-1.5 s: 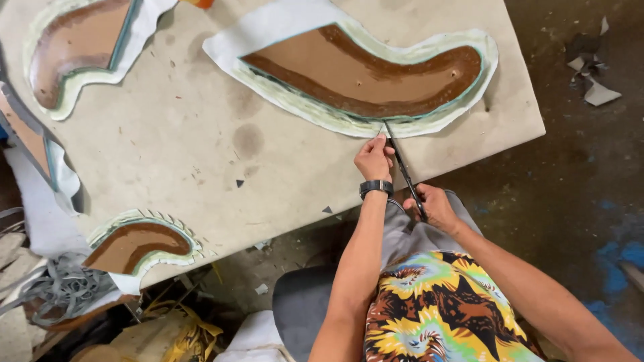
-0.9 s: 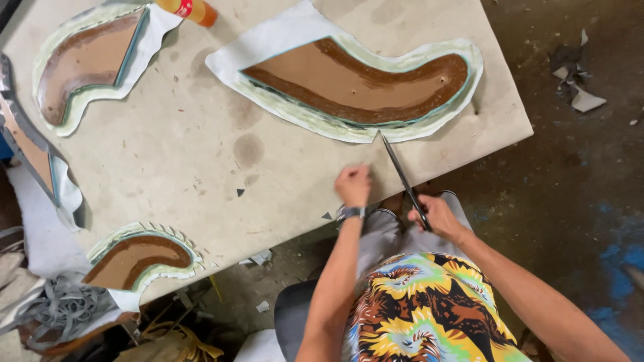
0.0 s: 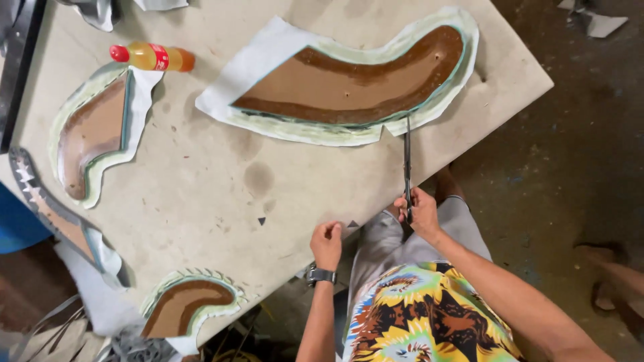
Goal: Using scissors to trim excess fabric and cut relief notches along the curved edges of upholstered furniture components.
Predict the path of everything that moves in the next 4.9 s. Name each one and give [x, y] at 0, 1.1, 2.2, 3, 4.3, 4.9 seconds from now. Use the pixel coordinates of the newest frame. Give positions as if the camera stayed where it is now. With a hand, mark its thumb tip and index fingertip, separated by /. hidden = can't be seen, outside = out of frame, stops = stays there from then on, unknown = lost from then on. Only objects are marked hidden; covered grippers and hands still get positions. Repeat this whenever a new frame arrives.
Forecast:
black scissors: [408, 171] [457, 157] [458, 146] [439, 154] [495, 133] [495, 120]
left hand: [338, 224]/[335, 229] [412, 129]/[415, 132] [421, 136]/[423, 139] [418, 252]/[414, 265] [435, 114]/[443, 115] [442, 108]/[447, 112]
right hand: [389, 198]/[400, 201] [470, 194]/[483, 189] [472, 183]/[484, 176] [426, 187]/[439, 191] [516, 164]/[524, 158] [520, 148]/[530, 140]

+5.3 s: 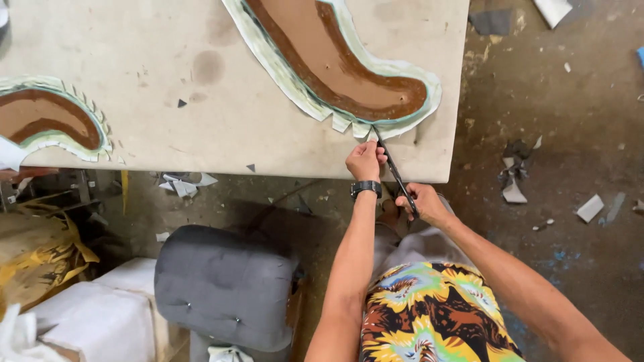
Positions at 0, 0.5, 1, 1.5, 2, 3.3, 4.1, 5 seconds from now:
black scissors: [395, 173] [396, 173] [407, 194] [381, 178] [375, 175] [428, 164] [422, 187] [418, 171]
left hand: [374, 142]/[376, 145] [374, 145]/[375, 146] [319, 241]/[316, 246] [336, 223]/[331, 230] [317, 215]/[316, 219] [395, 135]/[395, 141] [356, 232]/[356, 228] [405, 132]/[403, 139]
right hand: [392, 201]/[404, 203] [394, 198]/[405, 201] [396, 224]/[405, 228] [360, 197]/[368, 205] [354, 197]/[361, 205] [434, 194]/[446, 193] [415, 214]/[423, 216] [408, 197]/[415, 205]

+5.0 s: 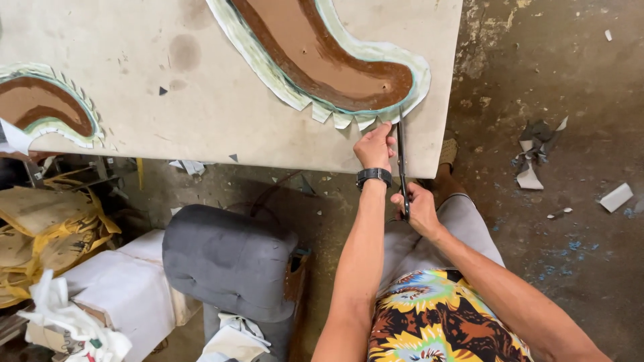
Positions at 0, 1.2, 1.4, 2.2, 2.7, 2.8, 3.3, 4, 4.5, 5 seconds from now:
black scissors: [401, 166] [449, 132] [449, 125] [455, 119] [483, 126] [472, 128] [448, 133] [451, 129] [492, 78] [472, 74]
left hand: [390, 123]/[388, 130] [400, 113]/[403, 119] [398, 111]/[402, 117] [403, 106]/[407, 111] [424, 202]/[418, 198] [430, 185]/[437, 188] [408, 101]/[410, 107] [409, 101]/[409, 102] [414, 91]/[420, 94] [413, 88]/[416, 90]
right hand: [388, 194]/[398, 202] [469, 162]/[486, 156] [471, 154]/[488, 146] [479, 146]/[494, 136] [506, 163]/[520, 159] [487, 162]/[501, 159] [455, 168]/[470, 168] [458, 165]/[475, 163] [535, 96]/[548, 83] [512, 85]/[522, 68]

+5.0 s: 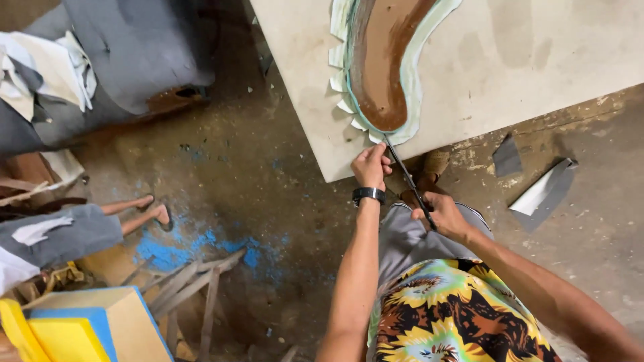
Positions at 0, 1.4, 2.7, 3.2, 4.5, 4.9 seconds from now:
black scissors: [410, 182] [409, 184] [449, 156] [451, 157] [445, 158] [464, 148]
left hand: [385, 144]/[384, 147] [381, 199]/[382, 195] [405, 139]/[406, 140] [409, 161]/[406, 168] [429, 196]/[433, 189] [435, 169]/[435, 167]
right hand: [408, 212]/[423, 212] [400, 218]/[410, 222] [467, 189]/[485, 181] [479, 190]/[493, 186] [452, 192]/[465, 189] [488, 177]/[502, 176]

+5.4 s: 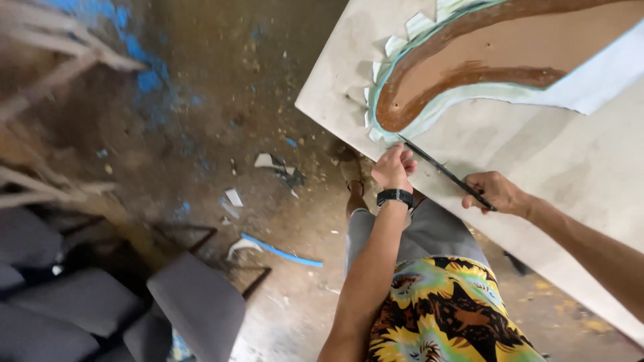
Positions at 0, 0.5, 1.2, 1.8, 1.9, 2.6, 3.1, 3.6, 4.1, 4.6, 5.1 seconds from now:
black scissors: [445, 172] [446, 170] [434, 181] [434, 180] [433, 182] [423, 179] [417, 182] [419, 180] [423, 171] [469, 160] [468, 154]
left hand: [401, 145]/[402, 146] [402, 146]/[402, 144] [403, 148]/[403, 148] [401, 150]/[402, 153] [401, 155]/[399, 156] [327, 216]/[327, 214] [324, 214]/[326, 216] [331, 224]/[334, 223] [353, 227]/[356, 237] [414, 159]/[415, 161] [417, 137]/[418, 136]
right hand: [456, 206]/[471, 202] [455, 202]/[469, 201] [440, 216]/[454, 216] [437, 214]/[454, 212] [436, 216]/[449, 215] [406, 210]/[416, 213] [398, 213]/[409, 218] [402, 212]/[413, 218] [414, 203]/[421, 216] [488, 195]/[498, 191] [489, 191]/[499, 181]

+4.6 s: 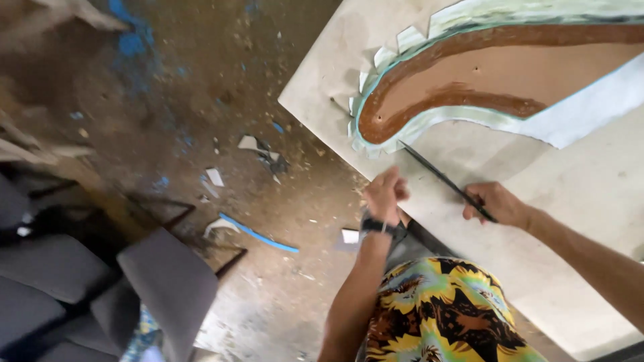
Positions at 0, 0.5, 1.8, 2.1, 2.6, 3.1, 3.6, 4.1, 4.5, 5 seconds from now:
black scissors: [446, 181] [446, 175] [426, 180] [441, 179] [449, 172] [442, 189] [437, 170] [441, 168] [437, 173] [438, 173]
left hand: [394, 173]/[395, 174] [400, 152]/[401, 151] [379, 223]/[381, 222] [382, 223]/[382, 220] [385, 222]/[387, 221] [393, 193]/[392, 189] [411, 164]/[399, 139] [410, 165]/[398, 139] [409, 165]/[397, 141] [422, 149]/[424, 122]
right hand: [459, 218]/[469, 215] [460, 214]/[470, 205] [415, 215]/[428, 219] [437, 217]/[453, 216] [450, 211]/[471, 208] [439, 227]/[448, 229] [432, 205]/[445, 208] [437, 202]/[449, 206] [432, 208]/[444, 213] [426, 207]/[440, 214]

